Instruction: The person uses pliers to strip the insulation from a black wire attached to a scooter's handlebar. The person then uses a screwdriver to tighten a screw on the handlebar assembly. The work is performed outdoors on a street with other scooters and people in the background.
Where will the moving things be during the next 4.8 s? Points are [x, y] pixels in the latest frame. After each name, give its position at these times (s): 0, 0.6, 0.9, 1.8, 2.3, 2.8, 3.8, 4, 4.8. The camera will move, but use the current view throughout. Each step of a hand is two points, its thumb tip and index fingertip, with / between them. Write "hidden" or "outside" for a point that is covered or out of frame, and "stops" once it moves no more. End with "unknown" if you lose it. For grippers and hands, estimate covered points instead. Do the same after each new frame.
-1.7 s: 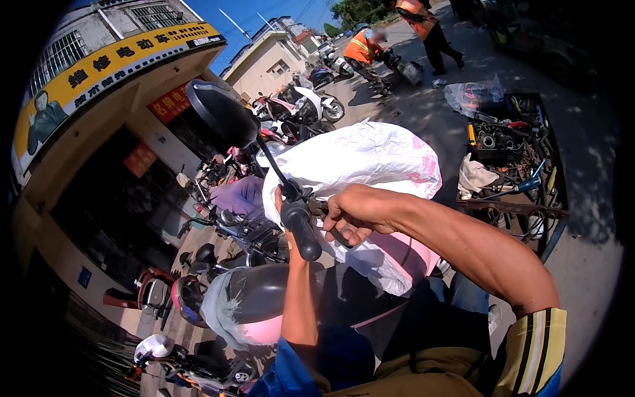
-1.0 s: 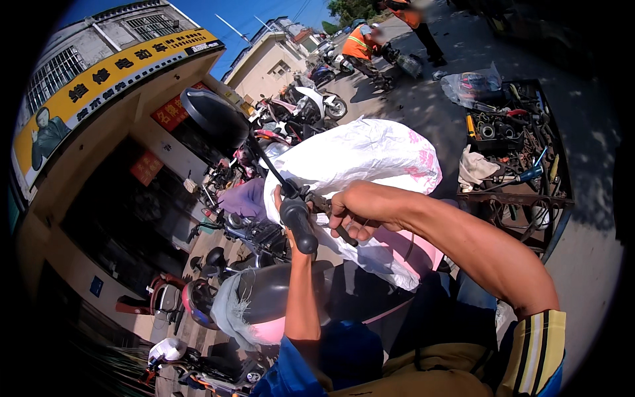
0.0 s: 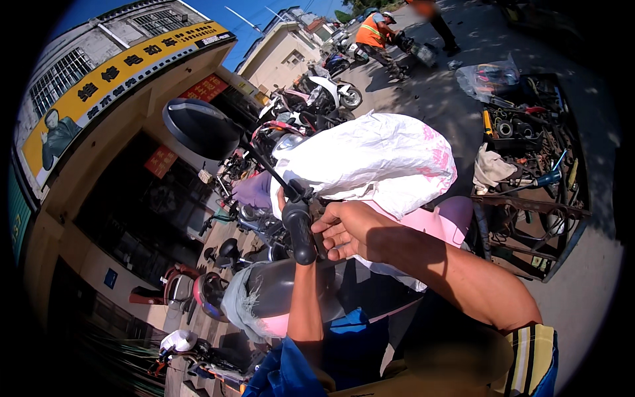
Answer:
dark long-nose pliers: [319, 236] [322, 238] [321, 238] [327, 232] [325, 230] [328, 228] [342, 255] [359, 256] [443, 277]
black scooter handlebar with mirror: [297, 214] [298, 214] [298, 216] [299, 216] [293, 217] [296, 211] [292, 214] [295, 212] [326, 205]
left hand: [310, 209]/[281, 193] [310, 209]/[281, 193] [311, 209]/[281, 193] [312, 202]/[281, 186] [311, 208]/[278, 192] [314, 203]/[280, 186] [313, 206]/[279, 189] [316, 203]/[280, 188] [332, 203]/[297, 188]
right hand: [321, 218]/[318, 231] [327, 222]/[322, 233] [329, 228]/[325, 238] [341, 215]/[335, 219] [345, 223]/[334, 212] [344, 219]/[331, 215] [346, 240]/[342, 257] [361, 248]/[358, 265] [434, 294]/[445, 290]

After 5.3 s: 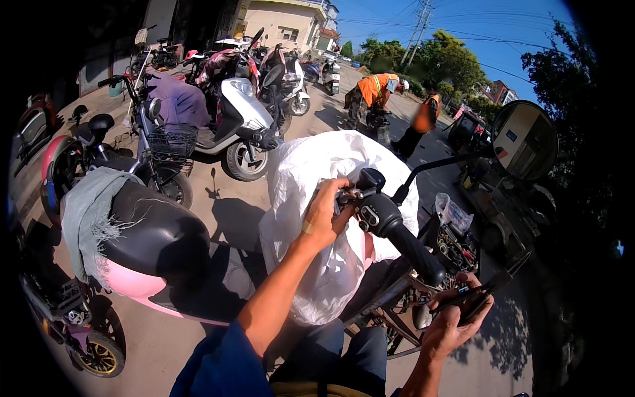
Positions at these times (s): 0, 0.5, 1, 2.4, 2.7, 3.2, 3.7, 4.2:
dark long-nose pliers: [488, 288] [488, 273] [475, 275] [350, 321] [336, 331] [327, 333] [333, 332] [450, 297]
black scooter handlebar with mirror: [380, 214] [386, 220] [374, 224] [339, 201] [330, 198] [307, 191] [307, 198] [307, 188]
left hand: [348, 207]/[347, 184] [357, 214]/[352, 190] [347, 218]/[345, 193] [330, 199]/[318, 174] [330, 195]/[318, 174] [307, 187]/[298, 183] [309, 196]/[296, 195] [311, 189]/[303, 184]
right hand: [455, 302]/[478, 281] [453, 283]/[474, 278] [426, 296]/[452, 286] [348, 335]/[343, 334] [340, 343]/[336, 343] [329, 343]/[325, 342] [338, 341]/[332, 345] [446, 310]/[452, 309]

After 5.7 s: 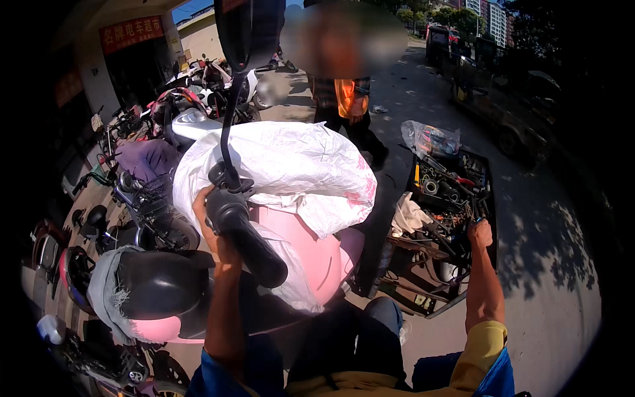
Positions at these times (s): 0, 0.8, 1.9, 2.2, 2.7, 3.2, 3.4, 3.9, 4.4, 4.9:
blue L-shaped hex key: [477, 219] [305, 296] [215, 217] [220, 215] [214, 217] [218, 233] [222, 237] [221, 232] [226, 218] [220, 225]
black scooter handlebar with mirror: [227, 210] [237, 202] [237, 202] [237, 202] [237, 202] [237, 202] [237, 202] [243, 193] [257, 189] [252, 185]
left hand: [235, 206]/[210, 188] [269, 278]/[262, 255] [228, 219]/[225, 212] [232, 222]/[227, 216] [228, 217]/[226, 214] [227, 212]/[233, 217] [231, 211]/[238, 219] [233, 205]/[247, 218] [240, 209]/[261, 215] [236, 206]/[253, 211]
right hand: [472, 222]/[478, 225] [339, 297]/[342, 288] [244, 231]/[247, 218] [244, 235]/[253, 207] [242, 235]/[238, 225] [250, 230]/[247, 243] [252, 230]/[250, 246] [252, 224]/[259, 249] [256, 220]/[253, 230] [248, 218]/[254, 241]

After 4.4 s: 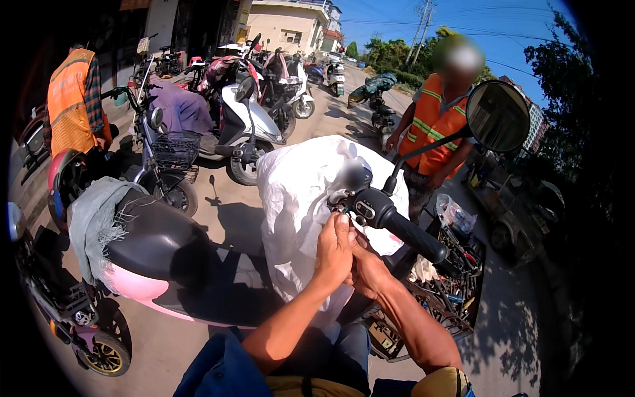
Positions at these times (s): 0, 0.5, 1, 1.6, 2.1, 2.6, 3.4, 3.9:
blue L-shaped hex key: [348, 220] [346, 222] [328, 199] [341, 194] [328, 198] [325, 199] [309, 197] [312, 208]
black scooter handlebar with mirror: [373, 207] [372, 203] [374, 203] [371, 206] [367, 212] [363, 214] [355, 215] [355, 211]
left hand: [341, 215]/[350, 226] [336, 211]/[351, 221] [324, 205]/[331, 212] [331, 199]/[334, 189] [334, 197]/[313, 198] [330, 204]/[308, 202] [307, 206]/[314, 215] [320, 229]/[315, 220]
right hand: [351, 229]/[337, 236] [349, 226]/[348, 247] [407, 274]/[420, 259] [413, 227]/[412, 219] [401, 240]/[405, 232] [400, 238]/[404, 237] [388, 245]/[394, 245] [391, 240]/[397, 239]

